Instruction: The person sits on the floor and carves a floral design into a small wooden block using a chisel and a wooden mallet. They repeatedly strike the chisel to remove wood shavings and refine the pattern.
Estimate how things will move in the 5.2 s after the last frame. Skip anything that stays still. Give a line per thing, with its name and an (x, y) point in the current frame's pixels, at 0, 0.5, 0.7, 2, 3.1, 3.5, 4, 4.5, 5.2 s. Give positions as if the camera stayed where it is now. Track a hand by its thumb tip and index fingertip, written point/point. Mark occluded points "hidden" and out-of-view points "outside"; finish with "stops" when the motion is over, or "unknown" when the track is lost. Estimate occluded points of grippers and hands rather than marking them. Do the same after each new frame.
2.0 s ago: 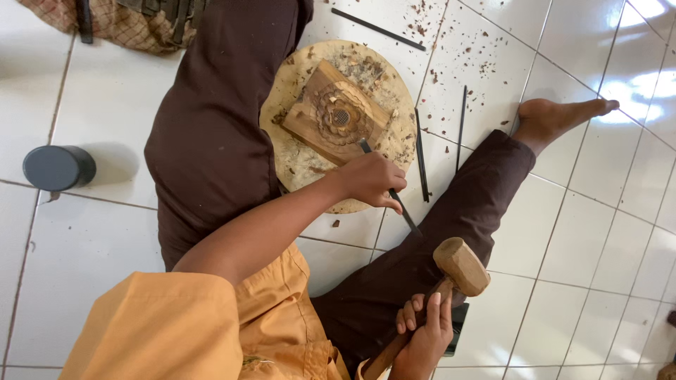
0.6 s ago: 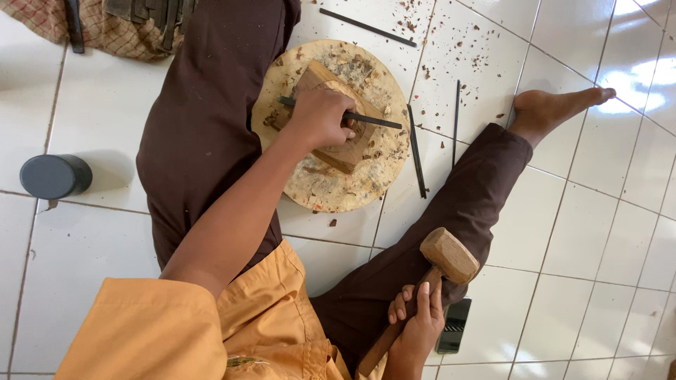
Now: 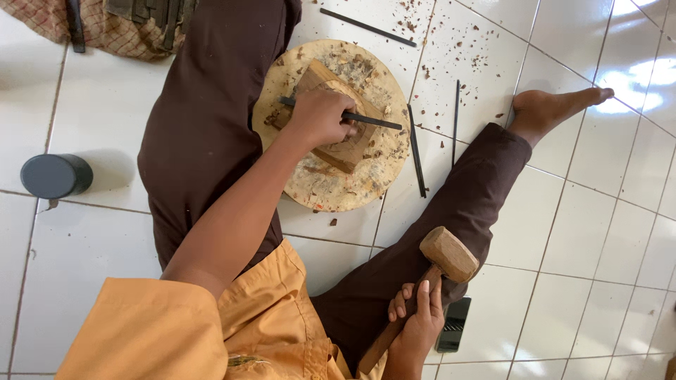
dark metal chisel: (346, 115) (397, 169) (412, 170) (413, 180) (409, 188) (404, 190) (402, 187) stops
wooden mallet: (431, 280) (431, 278) (432, 278) (432, 279) (431, 280) (431, 281) (441, 278) (469, 285) (456, 269)
left hand: (357, 132)/(347, 124) (408, 176)/(399, 172) (423, 177)/(411, 174) (420, 191)/(417, 184) (415, 201)/(412, 188) (408, 204)/(399, 187) (407, 202)/(399, 186) (412, 200)/(400, 187) (411, 197)/(396, 183)
right hand: (423, 283)/(429, 269) (422, 280)/(427, 270) (424, 280)/(429, 266) (427, 282)/(433, 265) (426, 283)/(429, 270) (425, 282)/(429, 269) (433, 281)/(437, 266) (460, 284)/(455, 294) (443, 273)/(454, 253)

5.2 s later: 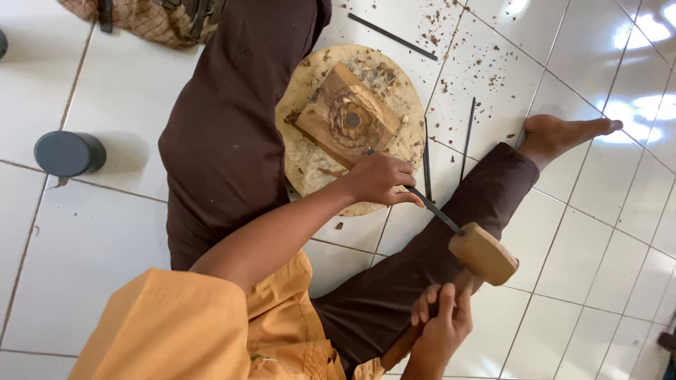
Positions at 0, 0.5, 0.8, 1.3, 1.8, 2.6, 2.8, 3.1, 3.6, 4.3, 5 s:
dark metal chisel: (414, 192) (416, 190) (414, 190) (413, 190) (409, 187) (412, 190) (427, 165) (381, 130) (373, 135) (429, 193) (423, 176)
wooden mallet: (461, 282) (473, 293) (454, 284) (459, 299) (450, 281) (450, 286) (439, 281) (440, 277) (438, 277) (438, 274) (478, 256)
wooden block with carved flower: (349, 119) (349, 119) (349, 119) (349, 119) (349, 119) (349, 119) (349, 119) (351, 113) (341, 137) stops
left hand: (421, 207)/(407, 192) (421, 205)/(403, 190) (420, 205)/(403, 187) (420, 205)/(401, 187) (417, 204)/(398, 185) (416, 207)/(403, 187) (432, 187)/(423, 161) (370, 175)/(377, 124) (376, 176)/(370, 126) (441, 199)/(421, 185) (430, 182)/(412, 172)
right hand: (448, 285)/(459, 266) (464, 291)/(460, 295) (443, 286)/(459, 267) (451, 295)/(458, 288) (439, 285)/(451, 265) (444, 288)/(451, 271) (433, 285)/(441, 267) (433, 281)/(438, 264) (431, 280)/(441, 262) (431, 277)/(443, 259) (471, 258)/(470, 262)

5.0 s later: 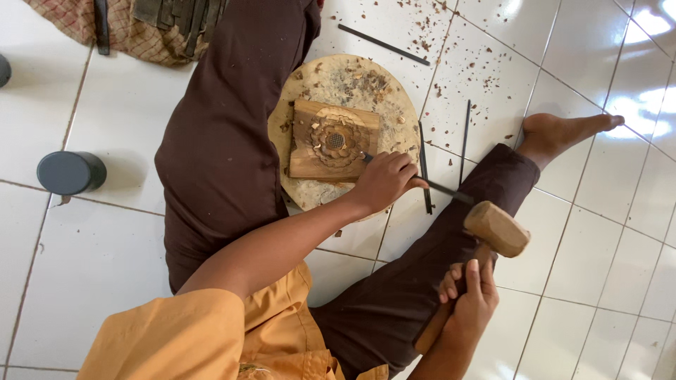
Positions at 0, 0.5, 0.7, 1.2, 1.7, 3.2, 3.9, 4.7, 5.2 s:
dark metal chisel: (420, 180) (419, 169) (420, 170) (418, 183) (403, 198) (364, 131) (381, 142) (416, 187) (423, 183)
wooden mallet: (478, 260) (489, 229) (489, 227) (478, 271) (449, 286) (426, 287) (425, 285) (428, 285) (431, 282)
left hand: (428, 186)/(410, 176) (426, 173)/(411, 167) (425, 174)/(412, 165) (425, 189)/(412, 181) (410, 208)/(395, 195) (360, 141)/(361, 142) (366, 159)/(380, 148) (419, 194)/(414, 183) (423, 187)/(419, 177)
right hand: (471, 261)/(470, 265) (481, 233)/(478, 227) (478, 233)/(483, 214) (474, 270)/(470, 275) (440, 289)/(456, 268) (420, 292)/(431, 272) (417, 291)/(425, 276) (421, 290)/(429, 276) (425, 285)/(429, 275)

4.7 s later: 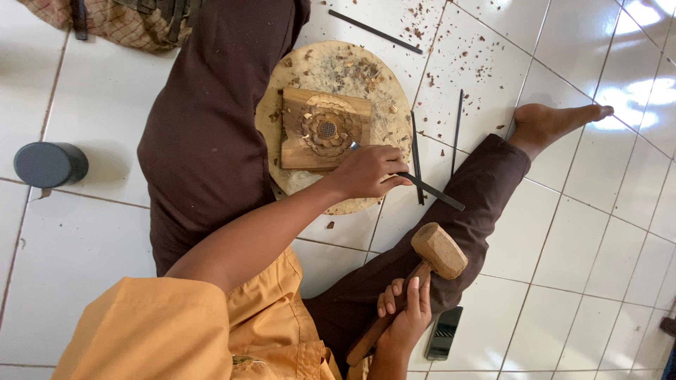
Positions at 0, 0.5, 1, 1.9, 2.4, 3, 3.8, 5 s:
dark metal chisel: (408, 177) (414, 173) (408, 174) (404, 184) (410, 165) (408, 162) (399, 185) (353, 128)
wooden mallet: (419, 275) (422, 273) (458, 256) (451, 267) (450, 264) (468, 226) (454, 261) (428, 272)
left hand: (410, 184)/(405, 173) (414, 178)/(411, 168) (412, 181)/(402, 173) (405, 192)/(399, 181) (409, 171)/(411, 161) (401, 162)/(412, 155) (399, 191)/(397, 184) (359, 138)/(348, 135)
right hand: (412, 280)/(420, 266) (416, 276)/(420, 265) (449, 259)/(457, 239) (450, 268)/(453, 257) (447, 264)/(451, 257) (461, 227)/(462, 224) (451, 258)/(460, 244) (422, 276)/(434, 256)

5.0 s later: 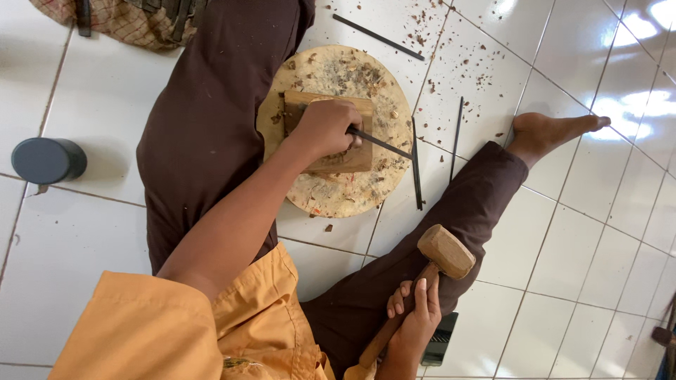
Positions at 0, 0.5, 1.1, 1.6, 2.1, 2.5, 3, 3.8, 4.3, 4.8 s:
dark metal chisel: (355, 132) (357, 124) (361, 84) (402, 185) (404, 189) (404, 190) (406, 186) (418, 181) stops
wooden mallet: (427, 277) (425, 275) (427, 274) (427, 275) (433, 277) (434, 276) (434, 277) (431, 278) (431, 280) (470, 276)
left hand: (361, 142)/(350, 139) (359, 128)/(360, 125) (351, 85)/(363, 78) (415, 198)/(400, 186) (415, 201)/(404, 188) (413, 202)/(407, 191) (417, 187)/(406, 188) (421, 187)/(422, 179) stops
right hand: (421, 281)/(433, 261) (420, 279)/(426, 265) (420, 277)/(420, 272) (420, 278)/(422, 271) (428, 281)/(436, 265) (432, 281)/(442, 264) (432, 284)/(437, 269) (429, 286)/(437, 268) (430, 284)/(436, 266) (462, 274)/(461, 278)

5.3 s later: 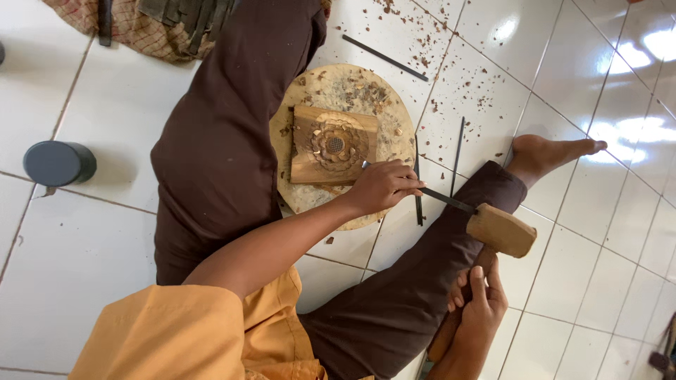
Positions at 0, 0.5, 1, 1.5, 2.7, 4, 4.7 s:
wooden mallet: (483, 263) (490, 257) (480, 258) (483, 276) (469, 277) (473, 268) (476, 271)
left hand: (420, 193)/(426, 185) (420, 190)/(425, 184) (418, 192)/(419, 184) (419, 197)/(423, 189) (421, 199)/(418, 192) (421, 196)/(417, 190) (420, 196)/(412, 188)
right hand: (478, 266)/(472, 272) (483, 261)/(490, 240) (475, 265)/(475, 249) (478, 279)/(482, 263) (460, 281)/(472, 260) (463, 271)/(465, 256) (473, 271)/(470, 266)

